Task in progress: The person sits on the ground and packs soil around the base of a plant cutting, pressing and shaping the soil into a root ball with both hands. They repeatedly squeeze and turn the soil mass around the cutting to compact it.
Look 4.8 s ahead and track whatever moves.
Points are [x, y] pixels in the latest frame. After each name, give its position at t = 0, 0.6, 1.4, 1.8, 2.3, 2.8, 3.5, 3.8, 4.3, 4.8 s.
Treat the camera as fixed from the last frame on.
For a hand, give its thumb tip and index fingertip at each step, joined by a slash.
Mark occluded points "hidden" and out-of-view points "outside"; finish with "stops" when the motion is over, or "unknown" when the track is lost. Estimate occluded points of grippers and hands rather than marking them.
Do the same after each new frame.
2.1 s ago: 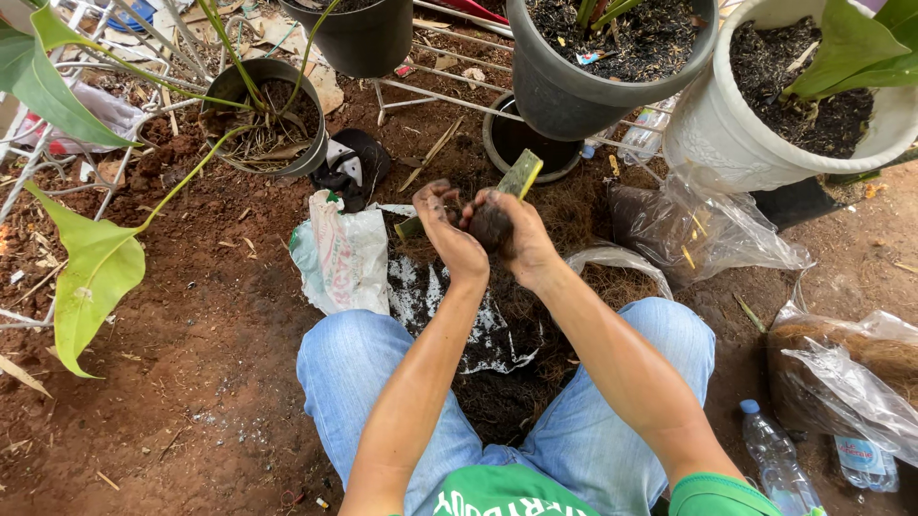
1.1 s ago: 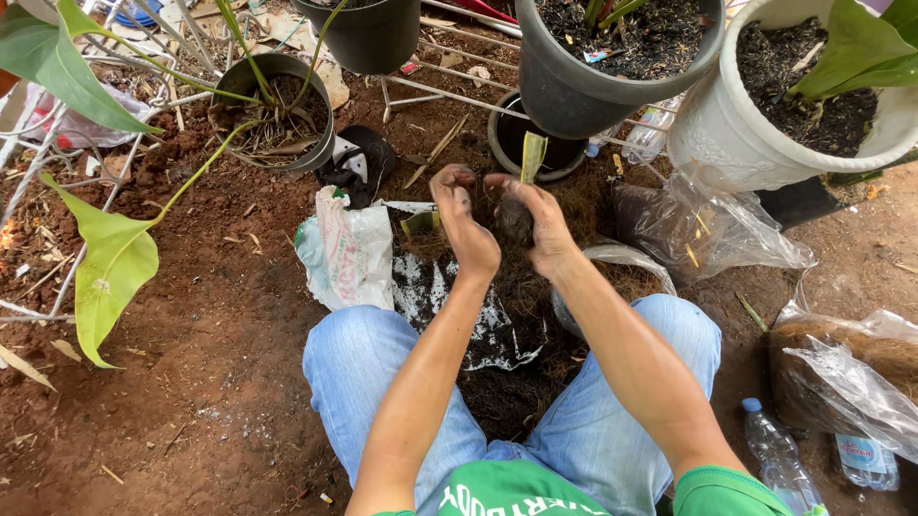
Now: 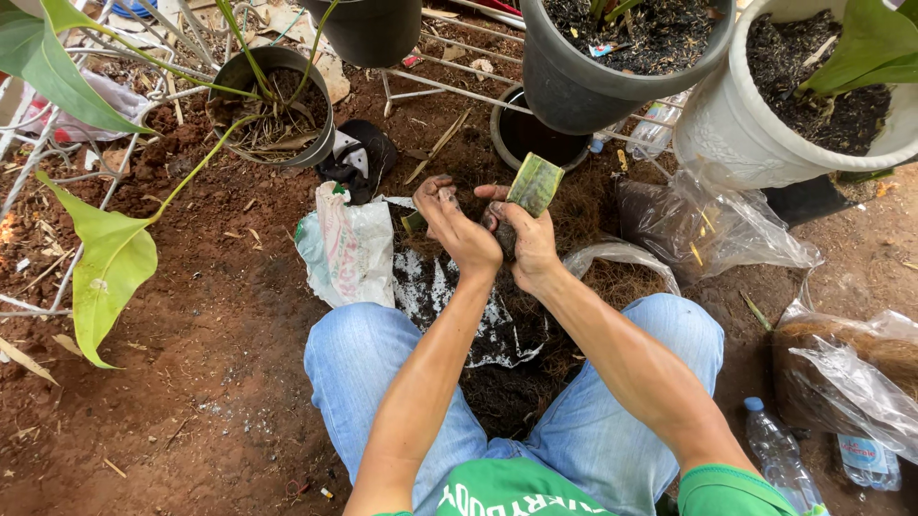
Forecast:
left hand: [445, 196]/[448, 182] [490, 186]/[484, 175] [472, 182]/[470, 179] [464, 185]/[472, 184] [485, 193]/[485, 184] [460, 195]/[478, 179] [456, 196]/[472, 180] [428, 185]/[472, 179] [432, 205]/[474, 193] [443, 202]/[457, 193]
right hand: [499, 206]/[487, 194] [514, 194]/[497, 193] [508, 198]/[494, 203] [505, 204]/[495, 207] [517, 194]/[502, 199] [523, 186]/[503, 198] [489, 200]/[492, 189] [497, 209]/[502, 193] [510, 190]/[495, 196] [494, 201]/[483, 196]

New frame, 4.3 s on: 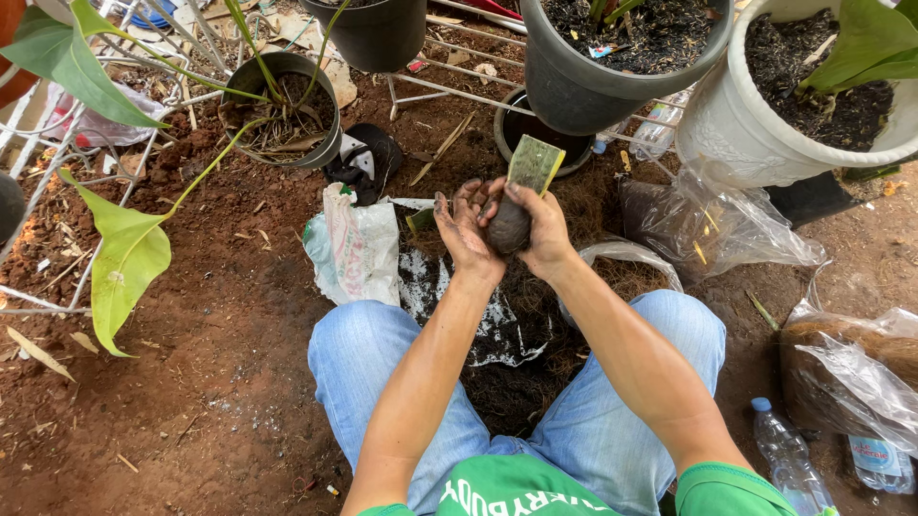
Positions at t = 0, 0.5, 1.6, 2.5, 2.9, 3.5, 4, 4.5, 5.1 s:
snake plant cutting with soil ball: [519, 199] [512, 196] [513, 194] [507, 197] [479, 219] [449, 247] [400, 283] [421, 269] [435, 258]
left hand: [436, 204]/[477, 193] [446, 201]/[460, 192] [481, 193]/[482, 177] [484, 193]/[509, 189] [467, 220]/[478, 209] [443, 242]/[448, 234] [387, 282]/[386, 270] [409, 269]/[401, 257] [427, 257]/[427, 246]
right hand: [512, 188]/[497, 194] [496, 199]/[485, 195] [513, 196]/[496, 196] [507, 185]/[489, 172] [484, 242]/[478, 221] [464, 270]/[465, 240] [456, 329]/[452, 288] [484, 362]/[469, 337] [510, 350]/[491, 333]

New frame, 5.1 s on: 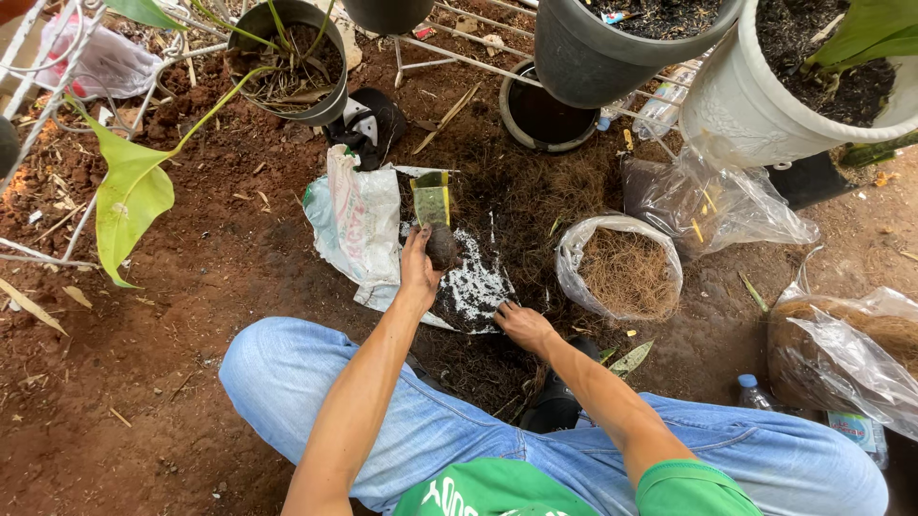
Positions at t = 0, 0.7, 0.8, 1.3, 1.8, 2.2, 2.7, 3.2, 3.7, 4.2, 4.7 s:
snake plant cutting with soil ball: [436, 225] [476, 164] [485, 148] [481, 175] [497, 187] [495, 184] [497, 178] [487, 179] [491, 182] [489, 181] [500, 187]
handful of dark fibrous soil: hidden [532, 186] [544, 157] [533, 167] [523, 177] [518, 189] [514, 185] [513, 201] hidden hidden hidden
left hand: [428, 223]/[428, 213] [468, 170]/[468, 160] [473, 153]/[476, 148] [456, 172]/[480, 172] [464, 183]/[492, 186] [471, 182]/[495, 191] [476, 180]/[492, 173] [464, 183]/[486, 176] [469, 182]/[490, 183] [462, 179]/[486, 183] [465, 174]/[494, 179]
right hand: [506, 320]/[488, 304] [522, 206]/[524, 191] [533, 167]/[535, 154] [526, 180]/[533, 151] [520, 188]/[528, 164] [530, 177]/[524, 163] [526, 198]/[517, 166] [505, 208]/[497, 187] [497, 221]/[488, 200] [498, 213]/[491, 192] [522, 184]/[534, 169]

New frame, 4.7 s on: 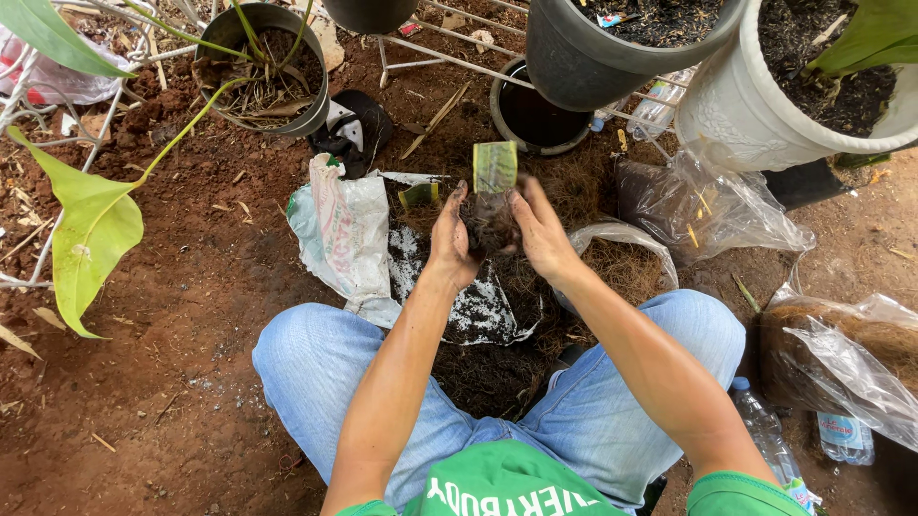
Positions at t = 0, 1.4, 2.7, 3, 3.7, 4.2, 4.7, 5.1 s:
snake plant cutting with soil ball: [492, 199] [480, 187] [479, 191] [479, 193] [474, 191] [477, 189] [491, 178] [490, 180]
left hand: [455, 187]/[485, 190] [432, 185]/[465, 185] [447, 186]/[478, 194] [446, 188]/[476, 190] [434, 189]/[467, 190] [446, 186]/[460, 181] [479, 187]/[475, 173] [477, 191]/[467, 170]
right hand: [515, 196]/[527, 178] [485, 206]/[491, 179] [485, 208]/[494, 186] [475, 220]/[489, 189] [471, 218]/[482, 188] [477, 220]/[484, 188] [501, 194]/[500, 168] [490, 202]/[487, 171]

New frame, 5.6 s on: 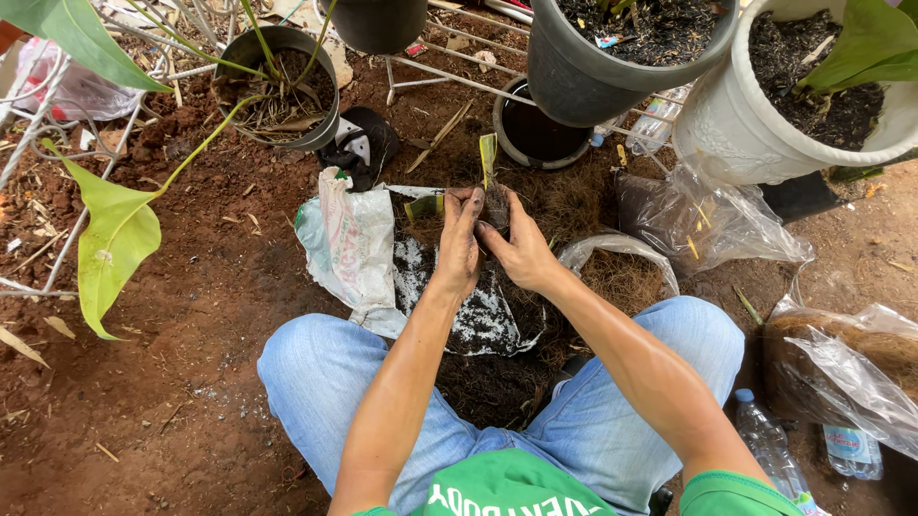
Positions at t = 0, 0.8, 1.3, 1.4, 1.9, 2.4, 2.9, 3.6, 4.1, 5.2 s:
snake plant cutting with soil ball: [492, 191] [492, 197] [487, 190] [482, 191] [482, 194] [470, 196] [474, 201] [477, 198] [472, 204] [466, 202]
left hand: [479, 199]/[475, 191] [490, 206]/[480, 193] [473, 201]/[470, 195] [466, 202]/[466, 198] [464, 199]/[468, 198] [438, 199]/[441, 191] [427, 203]/[451, 200] [455, 194]/[458, 186] [444, 203]/[458, 191] [437, 200]/[448, 194]
right hand: [480, 227]/[499, 184] [494, 231]/[495, 188] [478, 234]/[490, 184] [478, 234]/[486, 183] [470, 235]/[485, 200] [468, 233]/[490, 193] [469, 236]/[486, 193] [466, 244]/[484, 199] [470, 260]/[484, 203] [465, 255]/[484, 199]

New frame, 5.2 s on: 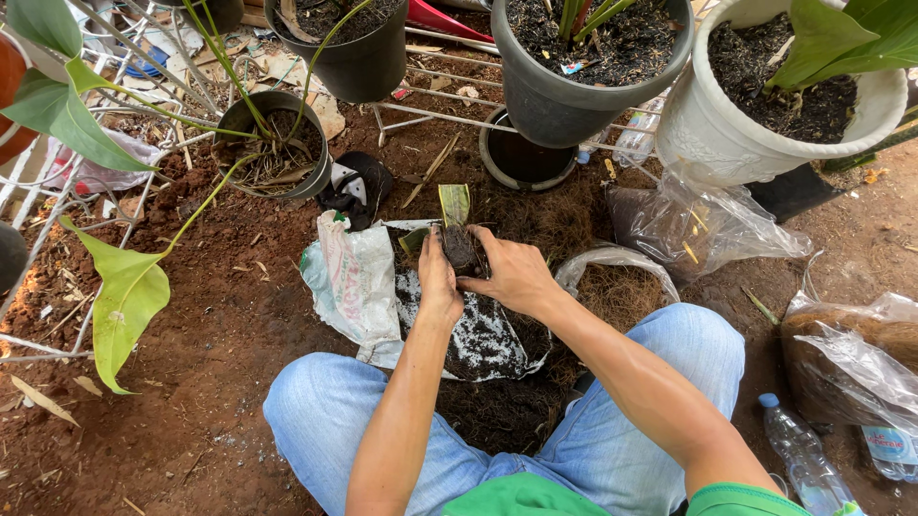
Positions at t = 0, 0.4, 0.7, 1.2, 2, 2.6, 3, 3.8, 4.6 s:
right hand: [460, 283]/[473, 227] [460, 288]/[474, 225] [465, 286]/[473, 227] [460, 271]/[468, 225] [476, 247]/[487, 240] [485, 235]/[499, 247] [502, 226]/[513, 219] [485, 236]/[498, 244] [485, 283]/[500, 270]

